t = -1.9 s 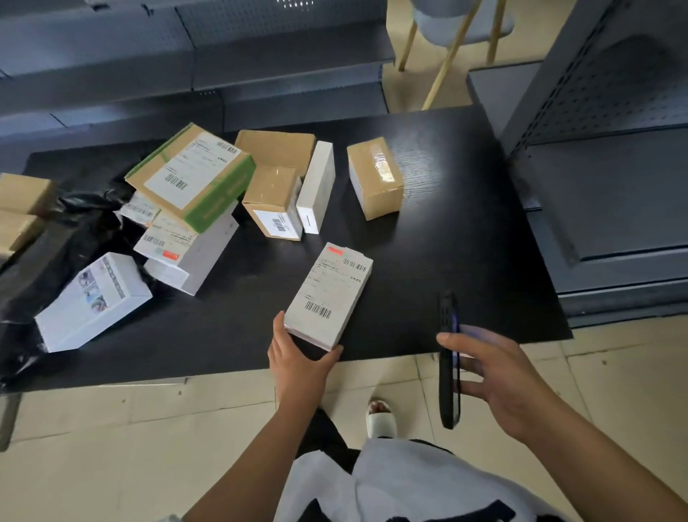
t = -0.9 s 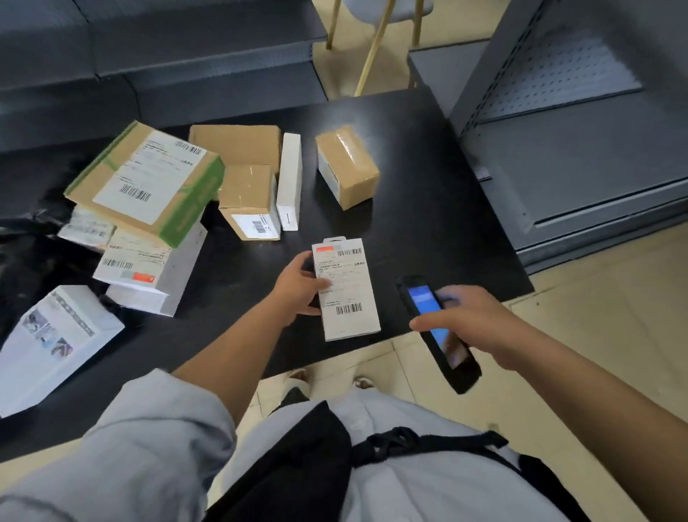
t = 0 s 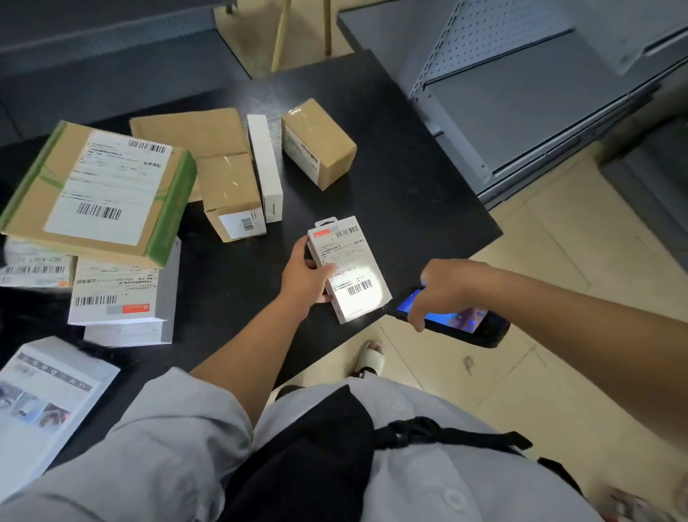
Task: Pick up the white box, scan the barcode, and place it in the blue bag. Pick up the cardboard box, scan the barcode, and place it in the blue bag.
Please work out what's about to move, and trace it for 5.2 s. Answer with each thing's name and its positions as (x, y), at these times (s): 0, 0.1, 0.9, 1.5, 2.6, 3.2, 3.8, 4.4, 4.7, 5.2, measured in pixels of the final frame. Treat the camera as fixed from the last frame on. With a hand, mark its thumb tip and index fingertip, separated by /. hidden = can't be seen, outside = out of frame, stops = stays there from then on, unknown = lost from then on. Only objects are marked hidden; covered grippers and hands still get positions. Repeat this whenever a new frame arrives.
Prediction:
white box with barcode label and red sticker: (348, 269) (348, 269) (328, 298) (291, 330) outside outside outside outside outside hidden
black handheld barcode scanner: (447, 316) (450, 315) (405, 282) (355, 314) outside outside outside outside outside outside
left hand: (336, 270)/(312, 239) (336, 270)/(312, 239) (330, 289)/(320, 274) (309, 362)/(295, 329) outside outside outside outside outside outside
right hand: (414, 330)/(436, 304) (414, 327)/(439, 306) (395, 274)/(389, 270) (347, 309)/(331, 302) outside outside outside outside outside outside

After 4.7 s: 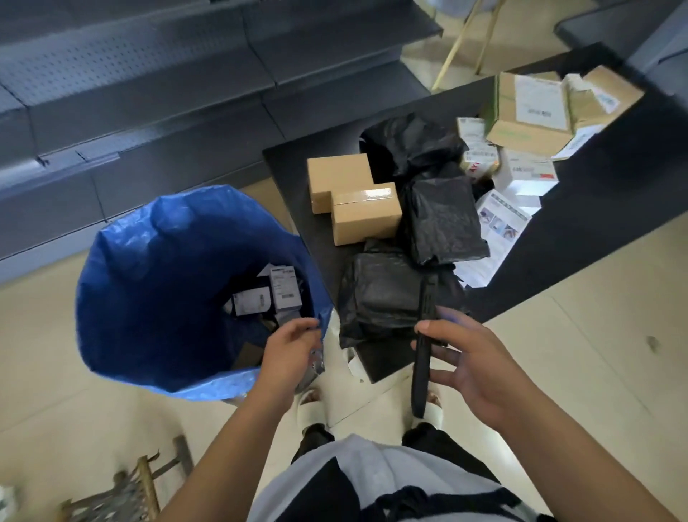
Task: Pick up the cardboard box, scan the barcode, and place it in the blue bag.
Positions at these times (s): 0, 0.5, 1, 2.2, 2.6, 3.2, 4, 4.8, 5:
black handheld barcode scanner: (424, 344) (605, 327) outside outside outside outside outside outside outside
small taped cardboard box: (615, 90) (615, 90) (615, 90) (618, 92) (650, 117) (649, 173) (668, 173) (637, 190) (642, 189)
left hand: (317, 334)/(320, 325) (486, 305)/(496, 294) (602, 270)/(610, 266) (602, 106)/(636, 81) (670, 114)/(642, 93) (661, 153)/(632, 157) (665, 186)/(641, 165) (640, 188)/(595, 182) (641, 191)/(609, 177)
right hand: (418, 328)/(414, 312) (606, 304)/(588, 289) outside outside outside outside outside outside outside

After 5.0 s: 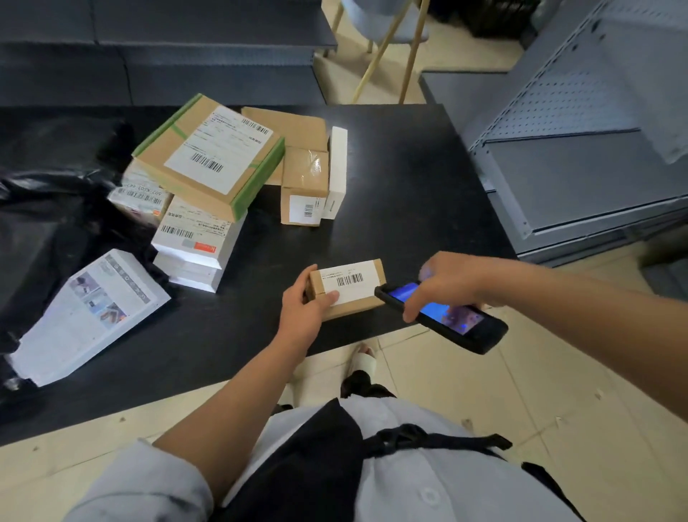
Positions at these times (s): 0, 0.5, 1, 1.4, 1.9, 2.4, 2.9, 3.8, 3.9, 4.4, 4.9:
black handheld barcode scanner: (442, 315) (438, 313) (442, 306) (408, 286) (368, 300) (196, 463) outside outside outside outside outside
small taped cardboard box: (348, 288) (349, 291) (353, 290) (362, 290) (341, 327) outside outside outside outside outside outside
left hand: (338, 292)/(319, 264) (335, 293)/(323, 267) (334, 293)/(321, 268) (331, 300)/(324, 274) (308, 351)/(284, 326) outside outside outside outside outside outside
right hand: (404, 322)/(429, 301) (396, 319)/(415, 302) (411, 308)/(425, 297) (400, 272)/(395, 276) (357, 291)/(342, 291) (165, 464)/(136, 467) outside outside outside outside outside

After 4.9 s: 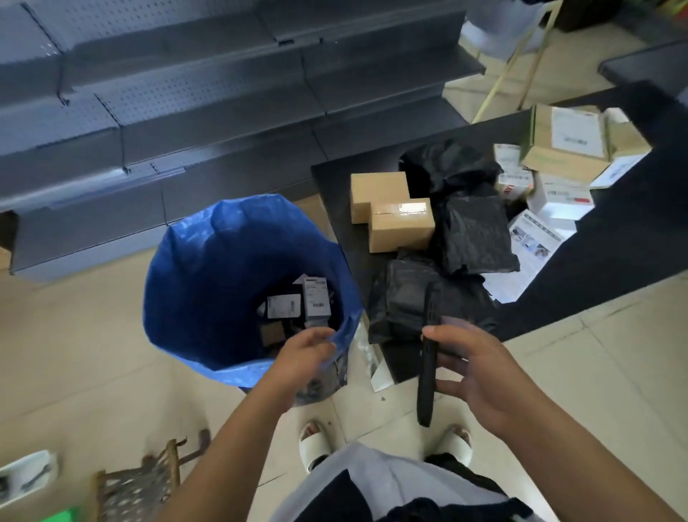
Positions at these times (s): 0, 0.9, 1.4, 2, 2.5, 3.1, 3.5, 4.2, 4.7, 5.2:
black handheld barcode scanner: (429, 354) outside outside outside outside outside outside outside outside outside
flat cardboard box with green edges: (566, 142) (566, 142) (566, 142) (552, 139) (610, 150) (670, 232) (653, 239) (647, 246) (639, 248) (652, 248)
left hand: (332, 348)/(337, 336) (587, 322)/(595, 311) (566, 149)/(538, 144) (521, 139)/(522, 137) (588, 162)/(576, 157) (664, 263)/(671, 257) (658, 255)/(618, 249) (650, 249)/(628, 243) (641, 261)/(610, 250) (661, 253)/(630, 241)
right hand: (422, 333)/(415, 324) outside outside outside outside outside outside outside outside outside

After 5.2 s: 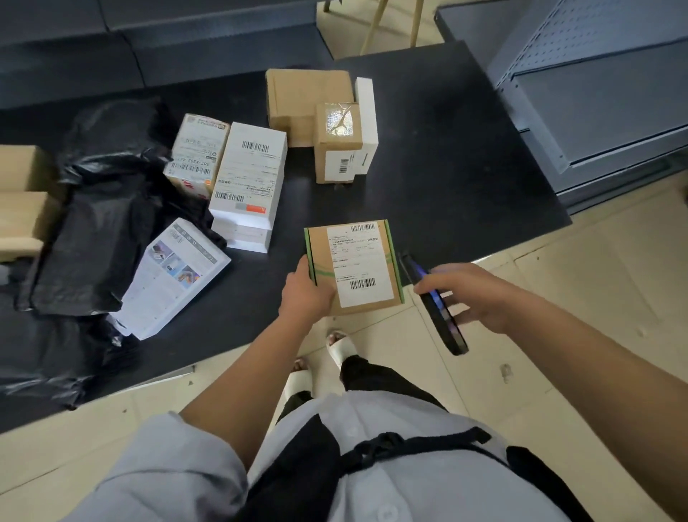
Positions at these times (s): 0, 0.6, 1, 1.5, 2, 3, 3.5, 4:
black handheld barcode scanner: (434, 303) (396, 285) (351, 305) outside outside outside outside outside
flat cardboard box with green edges: (354, 267) (341, 284) (275, 317) outside outside outside outside outside
left hand: (335, 281)/(322, 259) (308, 312)/(305, 289) (228, 371)/(224, 335) outside outside outside outside outside
right hand: (414, 292)/(421, 295) (386, 273)/(386, 263) (333, 294)/(319, 279) outside outside outside outside outside

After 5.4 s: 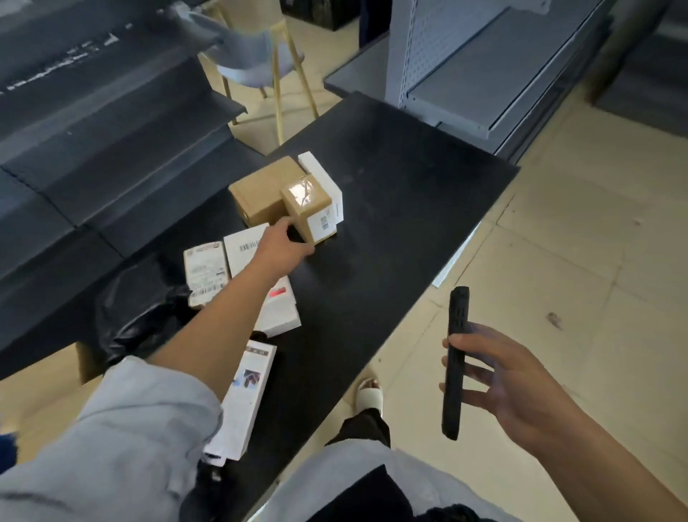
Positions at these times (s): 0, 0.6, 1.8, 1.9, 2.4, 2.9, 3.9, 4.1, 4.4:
black handheld barcode scanner: (455, 363) (452, 251) (460, 214) (459, 217) (449, 235) (441, 249) (422, 239) (421, 238) (412, 262)
small taped cardboard box: (308, 209) (312, 207) (369, 285) (370, 284) (376, 277) (378, 276) (373, 279) (366, 283) (373, 318)
left hand: (315, 244)/(299, 219) (318, 214)/(309, 173) (369, 283)/(342, 296) (371, 280)/(337, 289) (366, 279)/(344, 264) (367, 281)/(348, 265) (366, 283)/(350, 268) (363, 289)/(346, 278) (379, 333)/(352, 321)
right hand: (446, 341)/(441, 331) (442, 232)/(441, 234) (448, 206)/(441, 206) (445, 209)/(437, 211) (420, 240)/(430, 243) (409, 267)/(425, 245) (403, 231)/(406, 241) (404, 229)/(401, 234) (395, 258)/(381, 262)

